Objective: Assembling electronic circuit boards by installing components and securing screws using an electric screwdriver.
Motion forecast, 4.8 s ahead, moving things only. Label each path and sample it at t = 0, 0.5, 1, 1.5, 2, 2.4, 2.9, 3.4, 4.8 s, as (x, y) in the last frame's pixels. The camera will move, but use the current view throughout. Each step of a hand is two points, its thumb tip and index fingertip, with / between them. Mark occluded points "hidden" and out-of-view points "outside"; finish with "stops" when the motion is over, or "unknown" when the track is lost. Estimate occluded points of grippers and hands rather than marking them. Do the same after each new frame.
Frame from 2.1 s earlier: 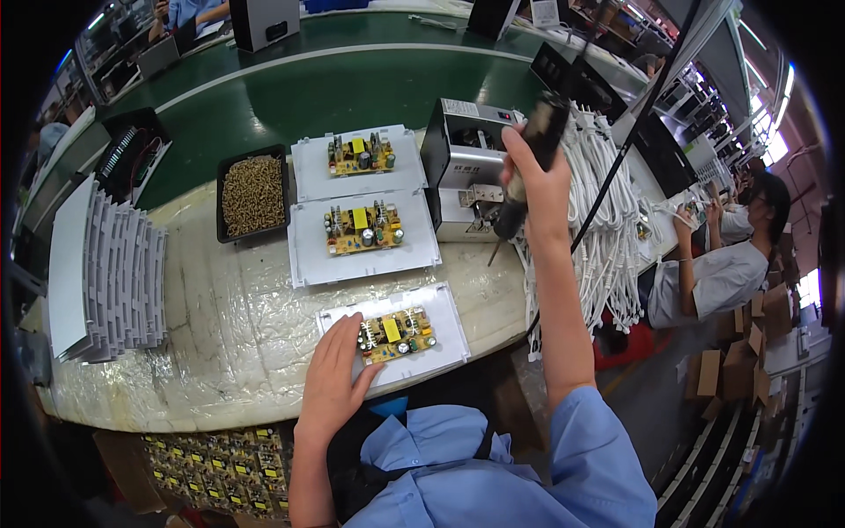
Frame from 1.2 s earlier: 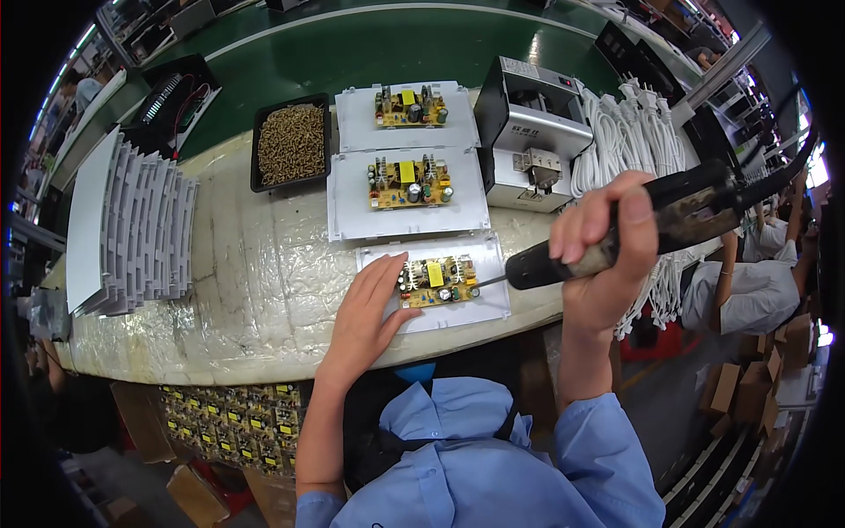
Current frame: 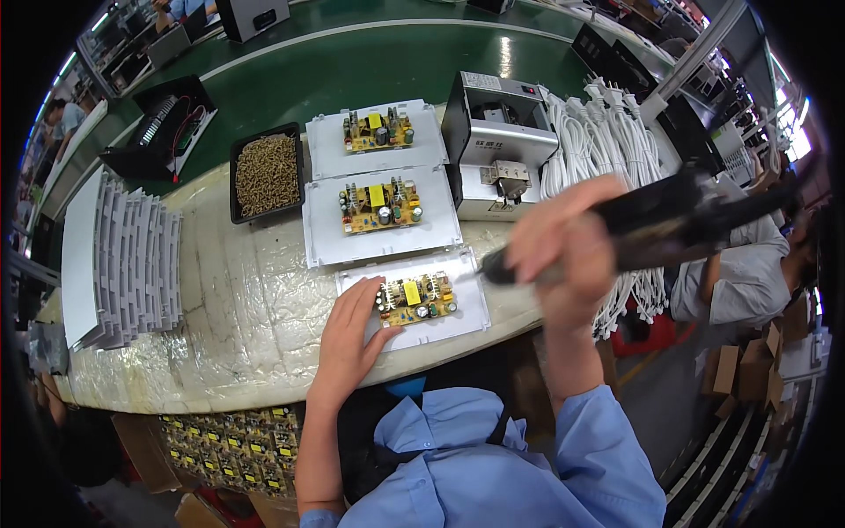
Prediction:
black electric screwdriver: (610, 231) (616, 158) (524, 268) (508, 292) (489, 306) (623, 164) (548, 246) (512, 255) (542, 136)
white plastic base plate: (415, 301) (420, 297) (421, 298) (418, 298) (409, 297) (428, 310) (432, 320) hidden (432, 317)
yellow circuit board: (416, 298) (422, 295) (422, 294) (421, 295) (416, 297) (431, 307) (435, 318) hidden (429, 315)
left hand: (396, 330)/(380, 281) (405, 326)/(386, 276) (408, 325)/(390, 273) (409, 327)/(389, 275) (408, 327)/(389, 279) (416, 337)/(397, 292) (420, 349)/(404, 304) unknown
right hand: (555, 224)/(555, 216) (599, 116)/(599, 122) (486, 257)/(483, 238) (455, 291)/(468, 263) (403, 346)/(427, 294) (619, 118)/(619, 123) (532, 220)/(522, 217) (480, 252)/(489, 227) (570, 204)/(590, 175)

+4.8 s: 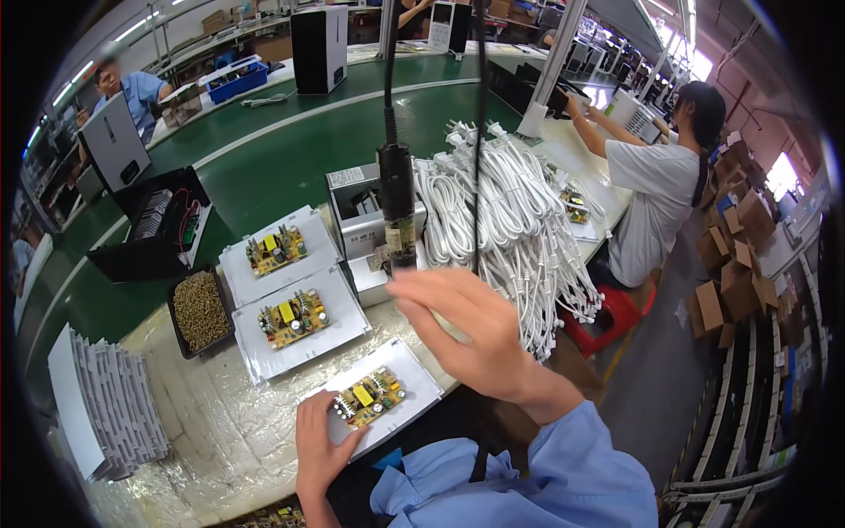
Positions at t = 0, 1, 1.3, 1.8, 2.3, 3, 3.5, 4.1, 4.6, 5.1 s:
white plastic base plate: (374, 397) (372, 398) (366, 391) (361, 394) (361, 394) (361, 394) (362, 396) (366, 394) (344, 432) (520, 338)
yellow circuit board: (368, 397) (369, 397) (362, 393) (359, 392) (359, 392) (359, 392) (365, 391) (369, 390) (344, 436) (557, 360)
coiled white power cord: hidden (552, 159) (602, 207) (294, 485) (194, 457) (321, 446) (323, 426) (338, 419) (371, 454) (562, 330)
left hand: (364, 430)/(334, 397) (367, 427)/(335, 394) (371, 433)/(331, 387) (309, 503)/(307, 453) (184, 479)/(175, 435) (337, 459)/(319, 421) (346, 437)/(328, 422) (355, 437)/(327, 415) (345, 474)/(345, 441) (308, 445)/(289, 410)
right hand: (427, 277)/(433, 246) (571, 166)/(570, 171) (649, 257)/(639, 248) (378, 459)/(355, 450) (414, 422)/(399, 418) (384, 355)/(377, 348) (390, 359)/(376, 357) (393, 357)/(384, 353) (398, 421)/(394, 422) (588, 344)/(590, 325)

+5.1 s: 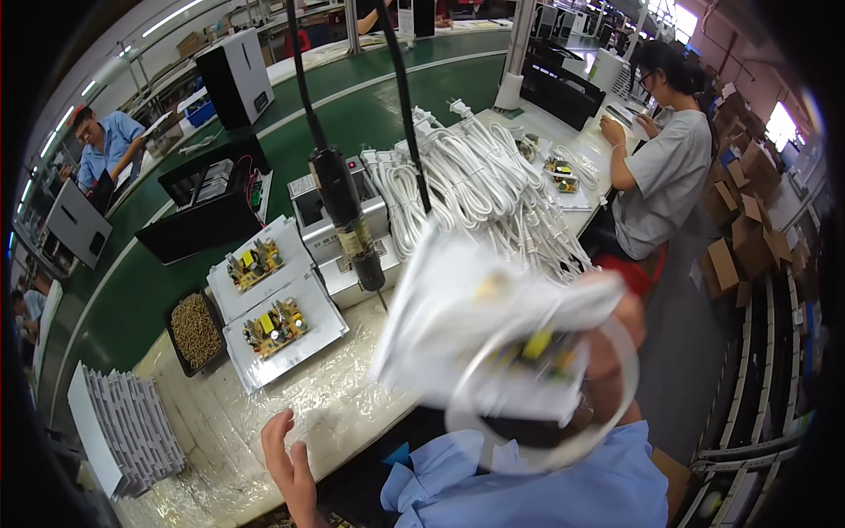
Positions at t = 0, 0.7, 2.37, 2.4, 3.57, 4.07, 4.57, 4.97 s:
white plastic base plate: (488, 330) (582, 156) hidden hidden hidden hidden hidden hidden
yellow circuit board: (531, 351) (580, 156) hidden hidden hidden hidden hidden hidden
black smartphone: hidden hidden hidden hidden hidden hidden (222, 425) (249, 442)
left hand: (297, 450)/(278, 418) (322, 427)/(313, 411) (346, 409)/(354, 393) (350, 409)/(358, 393) (365, 406)/(370, 387) (361, 412)/(367, 389) (366, 384)/(364, 369) (355, 395)/(352, 377)
right hand: (566, 331)/(566, 309) (583, 152)/(584, 155) (153, 170)/(114, 169) (131, 121)/(96, 115) unknown

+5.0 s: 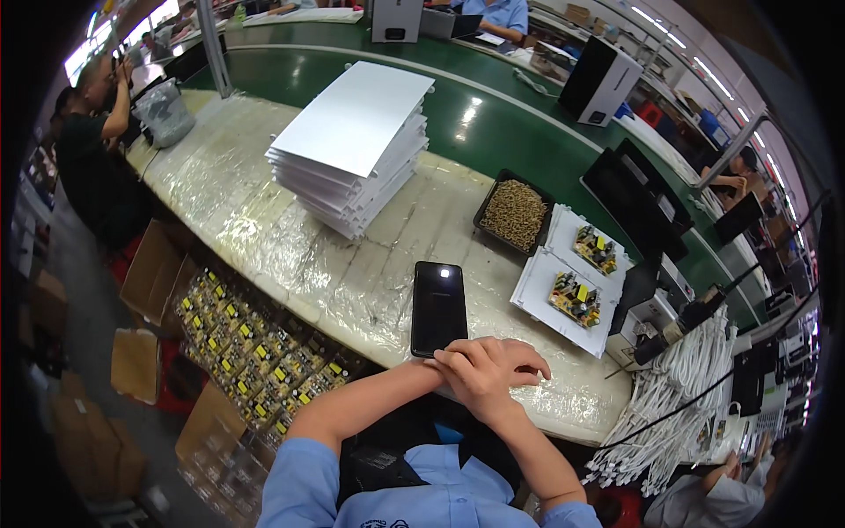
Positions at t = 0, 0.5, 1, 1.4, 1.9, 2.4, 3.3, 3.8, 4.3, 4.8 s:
black smartphone: (440, 309) (433, 314) (434, 311) (433, 302) (433, 302) (433, 302) (434, 299) (433, 290) (431, 277) (430, 276)
left hand: (533, 385)/(546, 375) (535, 389)/(542, 379) (547, 390)/(548, 385) (548, 396)/(551, 409) (547, 397)/(549, 409) (547, 395)/(550, 407) (449, 360)/(410, 303) (431, 336)/(405, 280) (415, 320)/(392, 257) (412, 322)/(390, 262)
right hand: (437, 367)/(440, 356) (436, 372)/(437, 352) (440, 383)/(436, 369) (434, 388)/(430, 376) (433, 391)/(429, 379) (432, 390)/(429, 378) outside/(490, 527) (496, 515)/(492, 516) (508, 492)/(501, 504) (506, 491)/(497, 498)

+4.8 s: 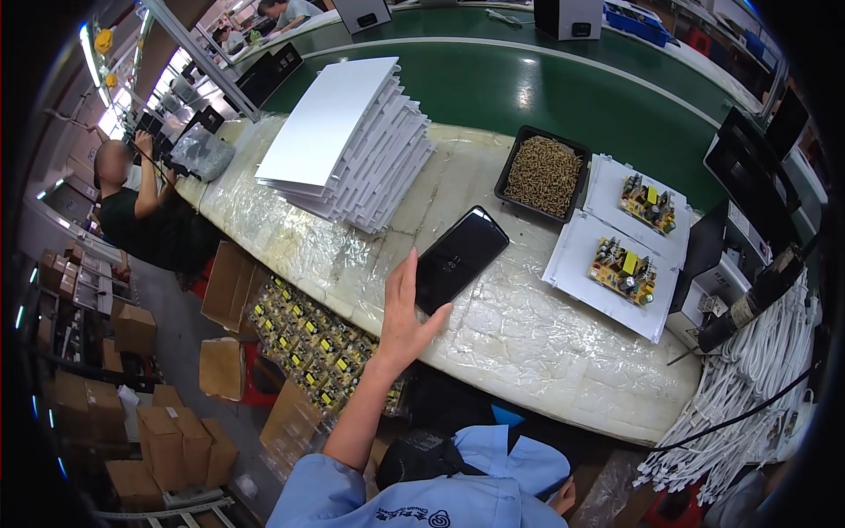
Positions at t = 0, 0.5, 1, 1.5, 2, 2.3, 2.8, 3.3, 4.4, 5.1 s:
black smartphone: (457, 259) (454, 259) (445, 247) (472, 162) stops
white plastic base plate: (325, 119) (325, 119) (325, 119) (325, 119) (337, 114) (339, 113) (347, 249) (520, 353) (545, 354) (552, 351)
yellow circuit board: hidden hidden hidden hidden hidden hidden hidden hidden (394, 353) (377, 365)
left hand: (446, 308)/(409, 250) (445, 309)/(409, 256) (446, 289)/(396, 240) (475, 187)/(435, 148) (355, 137)/(318, 109) (367, 130)/(330, 92) (272, 349)/(332, 258) (489, 396)/(518, 386) (405, 363)/(399, 361) (365, 378)/(367, 371)
right hand: (571, 477)/(563, 483) (583, 459)/(568, 474) (606, 454)/(595, 468) (553, 426)/(565, 444) (564, 367)/(571, 387) (562, 366)/(571, 386) (566, 370)/(563, 385) (566, 358)/(572, 328) (569, 369)/(568, 354) (517, 405)/(527, 386)

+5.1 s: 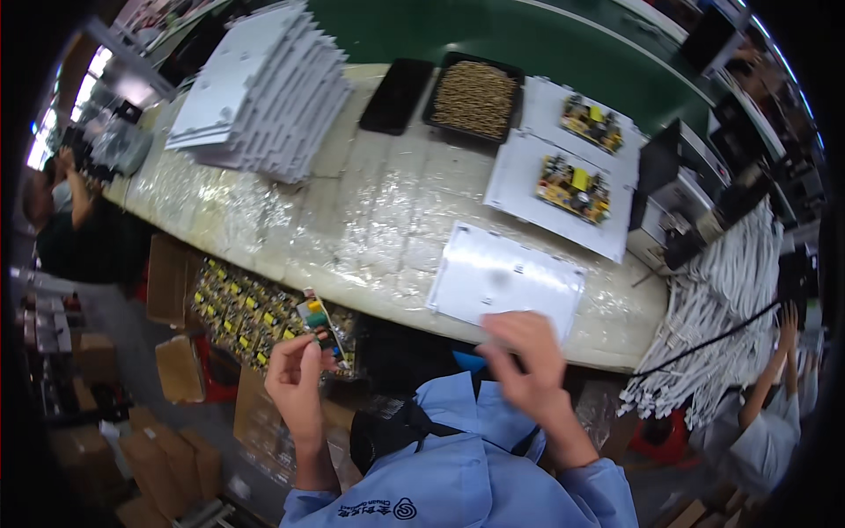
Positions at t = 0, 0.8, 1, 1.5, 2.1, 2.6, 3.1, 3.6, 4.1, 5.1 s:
black electric screwdriver: (716, 218) (716, 218) (716, 218) (716, 218) (721, 219) (785, 304) (755, 306) (707, 315) (669, 322) (701, 321)
white plastic base plate: (508, 284) (508, 284) (514, 285) (517, 282) (535, 293) (542, 290) (546, 288) (546, 288) (541, 288) (560, 290)
yellow circuit board: (321, 327) (513, 289) (510, 290) (517, 284) (539, 291) (546, 287) (553, 286) (552, 286) (545, 285) (565, 287)
left hand: (311, 345)/(312, 337) (496, 328)/(513, 293) (478, 317)/(498, 254) (487, 306)/(501, 248) (506, 313)/(520, 254) (513, 309)/(529, 253) (519, 308)/(537, 252) (520, 306)/(538, 251) (517, 307)/(535, 253) (536, 309)/(555, 254)
right hand: (482, 348)/(490, 325) (534, 330)/(548, 301) (535, 329)/(543, 310) (543, 321)/(549, 305) (739, 203)/(756, 197) (796, 258)/(792, 254) (771, 273)/(763, 267) (694, 277)/(690, 277) (591, 319)/(615, 299) (691, 286)/(693, 272)

